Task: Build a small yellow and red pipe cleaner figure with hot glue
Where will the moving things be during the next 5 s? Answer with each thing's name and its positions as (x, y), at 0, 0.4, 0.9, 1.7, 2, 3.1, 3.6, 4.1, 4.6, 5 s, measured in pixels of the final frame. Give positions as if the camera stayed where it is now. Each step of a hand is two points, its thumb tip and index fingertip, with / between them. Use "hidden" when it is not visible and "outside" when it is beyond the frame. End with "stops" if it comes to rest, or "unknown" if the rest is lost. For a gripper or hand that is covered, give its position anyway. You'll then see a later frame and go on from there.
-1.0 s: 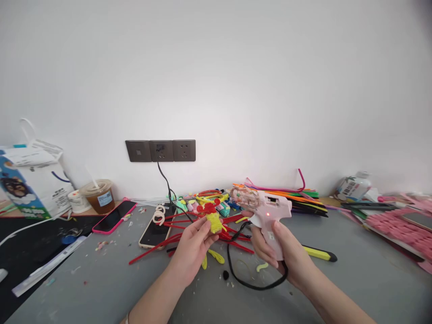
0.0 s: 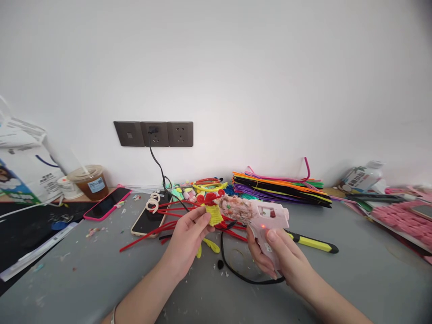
right hand: (263, 228)/(252, 248) (269, 229)/(269, 262) (262, 231)/(268, 265) (260, 233)/(270, 268) (260, 232)/(269, 265) (262, 233)/(275, 267) (260, 234)/(273, 266) (260, 230)/(275, 262) (265, 228)/(254, 238) (273, 224)/(267, 208)

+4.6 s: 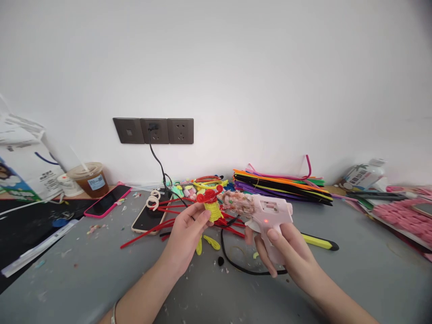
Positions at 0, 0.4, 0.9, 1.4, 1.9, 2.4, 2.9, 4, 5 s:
right hand: (266, 226)/(256, 235) (275, 221)/(269, 205) (275, 225)/(263, 222) (282, 225)/(261, 223) (270, 227)/(262, 226) (268, 227)/(257, 204) (270, 226)/(260, 210) (269, 224)/(260, 207) (268, 225)/(258, 225)

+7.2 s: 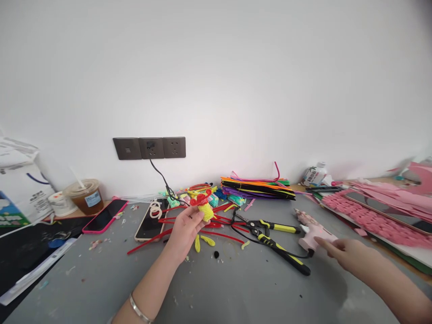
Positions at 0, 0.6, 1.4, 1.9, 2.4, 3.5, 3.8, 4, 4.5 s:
yellow and red pipe cleaner figure: (205, 207) (202, 204) (208, 209) (209, 210) (202, 204) (202, 206) (204, 204) (205, 204) (212, 203)
small yellow pipe cleaner piece: (208, 240) (204, 238) (227, 205) (221, 207) (217, 209) (210, 215) stops
right hand: (311, 235)/(331, 256) (213, 238)/(207, 239) (226, 207)/(227, 213) (222, 209)/(220, 217) (219, 211)/(214, 218) (216, 215)/(213, 215) (213, 217)/(215, 220) (216, 213)/(217, 218) (214, 217)/(216, 221)

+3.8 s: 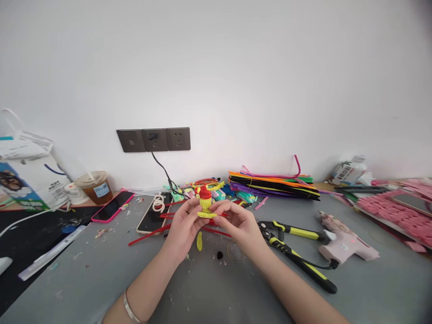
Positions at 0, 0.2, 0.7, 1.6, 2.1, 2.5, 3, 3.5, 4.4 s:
yellow and red pipe cleaner figure: (205, 200) (207, 200) (214, 200) (216, 201) (227, 195) (224, 199) (223, 197) (228, 193) (227, 195)
small yellow pipe cleaner piece: (207, 215) (210, 211) (208, 213) (211, 215) (203, 208) (203, 209) (191, 202) hidden hidden
left hand: (204, 204)/(201, 202) (206, 205)/(200, 204) (212, 211)/(211, 212) (212, 211)/(212, 213) (202, 204)/(198, 199) (203, 203)/(199, 205) (204, 204)/(206, 216) (173, 190)/(175, 193) (174, 212)/(179, 213)
right hand: (214, 216)/(216, 219) (218, 211)/(219, 216) (215, 215)/(218, 220) (217, 208)/(211, 201) (223, 201)/(223, 197) (218, 204)/(225, 201) (218, 203)/(226, 202) (223, 198)/(228, 199) (224, 199)/(226, 199)

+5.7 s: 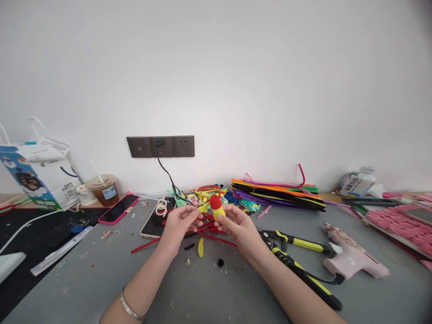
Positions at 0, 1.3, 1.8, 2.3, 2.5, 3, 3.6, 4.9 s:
left hand: (203, 209)/(200, 213) (204, 208)/(199, 215) (205, 212)/(195, 219) (205, 213)/(194, 219) (206, 213)/(194, 220) (202, 213)/(194, 214) (198, 208)/(196, 203) (198, 205)/(194, 211)

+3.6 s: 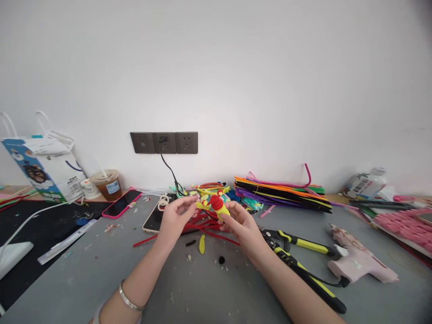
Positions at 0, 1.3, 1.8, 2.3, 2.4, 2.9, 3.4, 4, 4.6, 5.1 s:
left hand: (200, 205)/(198, 200) (201, 202)/(196, 207) (206, 204)/(199, 211) (207, 205)/(200, 213) (207, 205)/(201, 214) (207, 207)/(203, 214) (205, 205)/(200, 208) (204, 205)/(199, 208) (203, 204)/(198, 208) (203, 205)/(202, 206)

